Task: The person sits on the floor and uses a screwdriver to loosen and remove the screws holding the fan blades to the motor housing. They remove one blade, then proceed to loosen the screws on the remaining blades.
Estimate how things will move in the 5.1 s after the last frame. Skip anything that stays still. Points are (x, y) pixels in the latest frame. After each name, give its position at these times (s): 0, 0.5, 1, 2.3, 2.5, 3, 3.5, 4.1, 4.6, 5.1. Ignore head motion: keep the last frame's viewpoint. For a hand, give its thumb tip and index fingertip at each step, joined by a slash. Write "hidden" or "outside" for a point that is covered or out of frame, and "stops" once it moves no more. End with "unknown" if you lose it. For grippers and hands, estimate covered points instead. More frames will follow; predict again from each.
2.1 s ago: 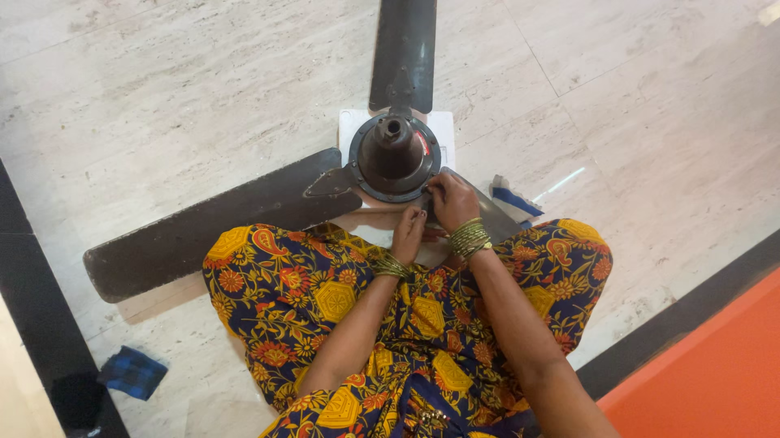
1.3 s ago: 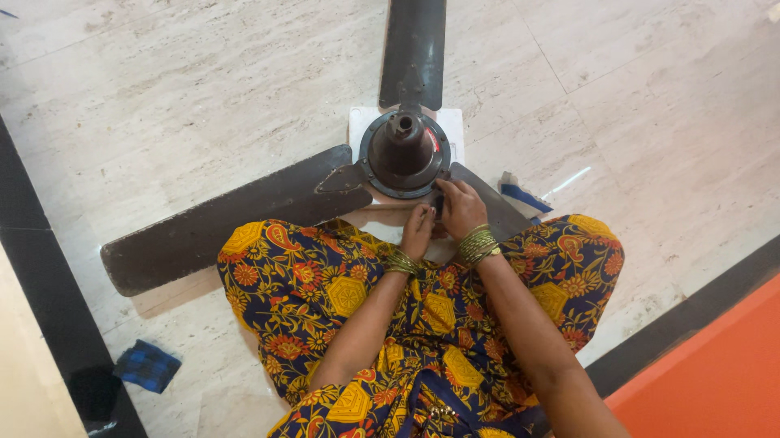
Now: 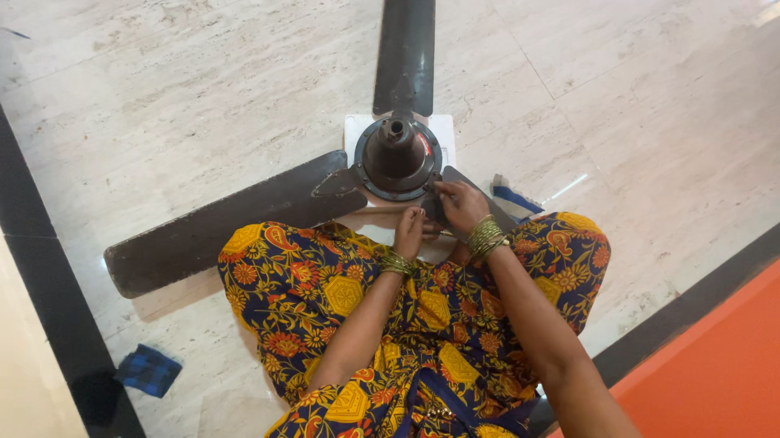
dark brown fan blade: (500, 217) (470, 217) (472, 219) (516, 225) (521, 230) (529, 233) (555, 220) (578, 219) (561, 234) (574, 241)
left hand: (421, 211)/(426, 212) (422, 212)/(427, 214) (393, 193)/(384, 184) (424, 215)/(415, 201) (425, 214)/(414, 202) (413, 201)/(417, 201) (416, 200)/(425, 198) (434, 208)/(433, 198) (429, 207)/(430, 198) (431, 212)/(438, 205)
right hand: (444, 195)/(437, 184) (468, 189)/(480, 175) (473, 180)/(471, 179) (678, 271)/(678, 263) (638, 285)/(633, 280) (604, 277)/(597, 275) (664, 267)/(655, 266) (696, 270)/(691, 268) (656, 255)/(680, 243) (420, 196)/(431, 192)

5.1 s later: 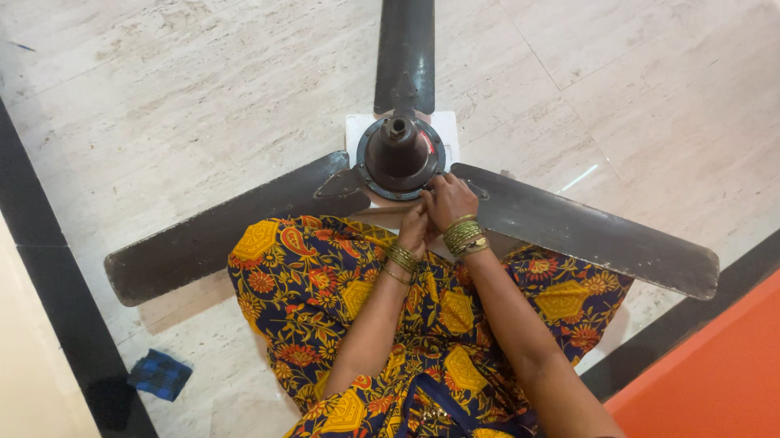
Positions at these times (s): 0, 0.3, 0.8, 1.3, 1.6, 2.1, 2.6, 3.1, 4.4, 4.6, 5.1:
dark brown fan blade: (579, 232) (577, 231) (574, 231) (569, 231) (568, 229) (569, 231) (567, 230) (570, 232) (572, 228) (573, 227) (571, 215)
left hand: (434, 206)/(440, 199) (437, 214)/(441, 204) (435, 210)/(433, 191) (435, 211)/(426, 186) (436, 211)/(427, 186) (429, 208)/(428, 187) (420, 202)/(426, 184) (416, 197)/(427, 184) (410, 196)/(434, 188) (413, 196)/(435, 187) (428, 204)/(440, 191)
right hand: (422, 190)/(432, 186) (421, 186)/(429, 183) (431, 183)/(434, 178) (430, 181)/(432, 177) (432, 180)/(432, 178) (430, 184)/(430, 180) (436, 190)/(427, 175) (444, 212)/(434, 175) (433, 181)/(432, 179) stops

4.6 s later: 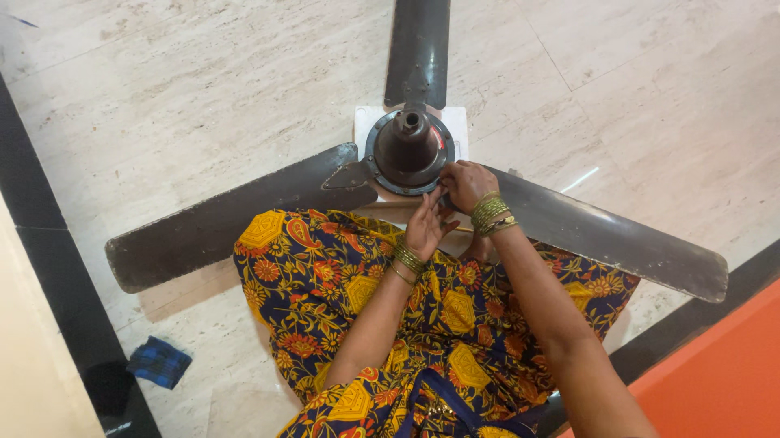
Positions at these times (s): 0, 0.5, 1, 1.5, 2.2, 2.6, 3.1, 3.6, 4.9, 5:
dark brown fan blade: (590, 232) (589, 220) (590, 230) (593, 251) (592, 250) (595, 251) stops
green-handled screwdriver: (456, 229) (456, 229) (456, 229) (456, 229) (456, 229) (456, 229) (496, 239) (526, 205) (553, 62) (556, 58)
left hand: (423, 194)/(444, 185) (438, 202)/(450, 189) (446, 206)/(457, 206) (441, 205)/(455, 207) (442, 205)/(454, 205) (441, 207)/(453, 207) (450, 234)/(453, 225) (414, 208)/(413, 195) (442, 205)/(440, 184) (450, 211)/(443, 188)
right hand: (445, 179)/(444, 176) (447, 179)/(447, 178) (444, 181)/(445, 179) (444, 181)/(449, 178) (440, 180)/(447, 173) (437, 180)/(444, 168) (503, 176)/(505, 170) (512, 179)/(509, 163) (483, 155)/(491, 135) (482, 156)/(490, 136)

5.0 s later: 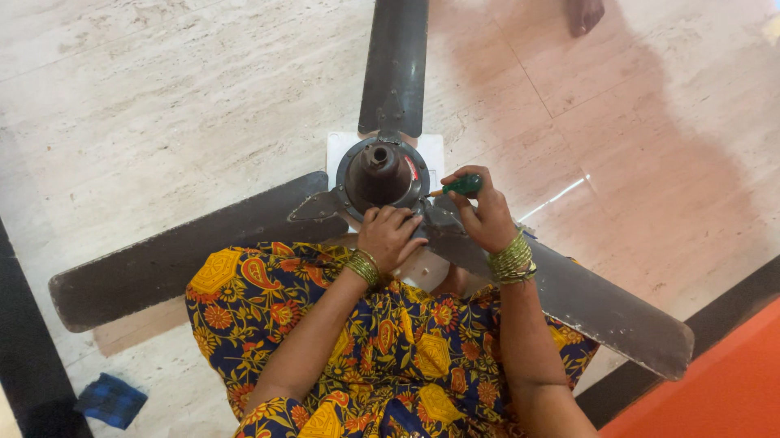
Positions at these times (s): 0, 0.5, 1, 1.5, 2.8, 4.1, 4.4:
dark brown fan blade: (561, 287) (559, 287) (560, 286) (560, 286) (566, 239) (542, 238) (541, 236)
ceiling fan motor with attached blades: (381, 181) (381, 181) (381, 181) (381, 181) (392, 171) stops
green-handled screwdriver: (456, 187) (453, 189) (451, 191) (449, 192) (491, 189) (470, 180) (465, 181)
left hand: (424, 241)/(418, 217) (450, 259)/(465, 236) (450, 252)/(466, 236) (453, 251)/(465, 237) (466, 239)/(477, 206) (465, 229)/(473, 208) (464, 227)/(475, 208)
right hand: (454, 191)/(461, 172) (452, 194)/(458, 174) (449, 196)/(452, 177) (448, 198)/(450, 180) (485, 193)/(491, 178) (468, 186)/(479, 168) (465, 187)/(474, 168)

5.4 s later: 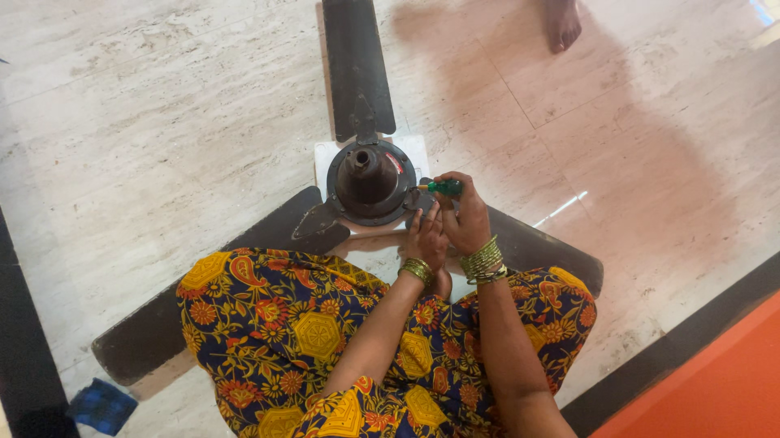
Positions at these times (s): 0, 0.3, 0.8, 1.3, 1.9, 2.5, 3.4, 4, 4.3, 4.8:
green-handled screwdriver: (436, 187) (439, 188) (437, 179) (450, 179) (441, 183) (435, 169) (430, 164) (432, 163) (437, 161) (435, 170)
right hand: (437, 194)/(446, 177) (439, 194)/(447, 177) (430, 181)/(443, 168) (448, 184)/(459, 168) (440, 190)/(448, 172) (421, 171)/(429, 163) (415, 169)/(423, 154) (427, 169)/(432, 161) (428, 167)/(434, 155) (427, 176)/(439, 164)

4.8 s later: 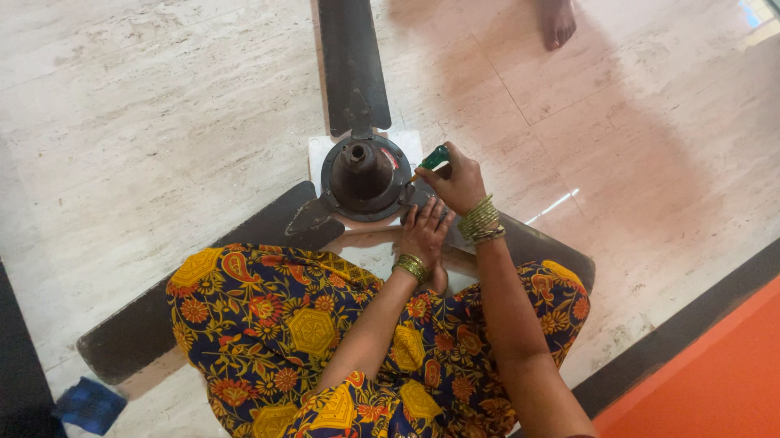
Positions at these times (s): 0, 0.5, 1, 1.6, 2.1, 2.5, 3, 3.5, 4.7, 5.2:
right hand: (421, 169)/(433, 156) (425, 179)/(421, 166) (411, 164)/(416, 156) (410, 165)/(420, 157) (414, 169)/(424, 161) (414, 177)/(411, 165) (410, 171)/(415, 161) (413, 160)/(419, 149) (408, 163)/(414, 150) (406, 158)/(421, 151)

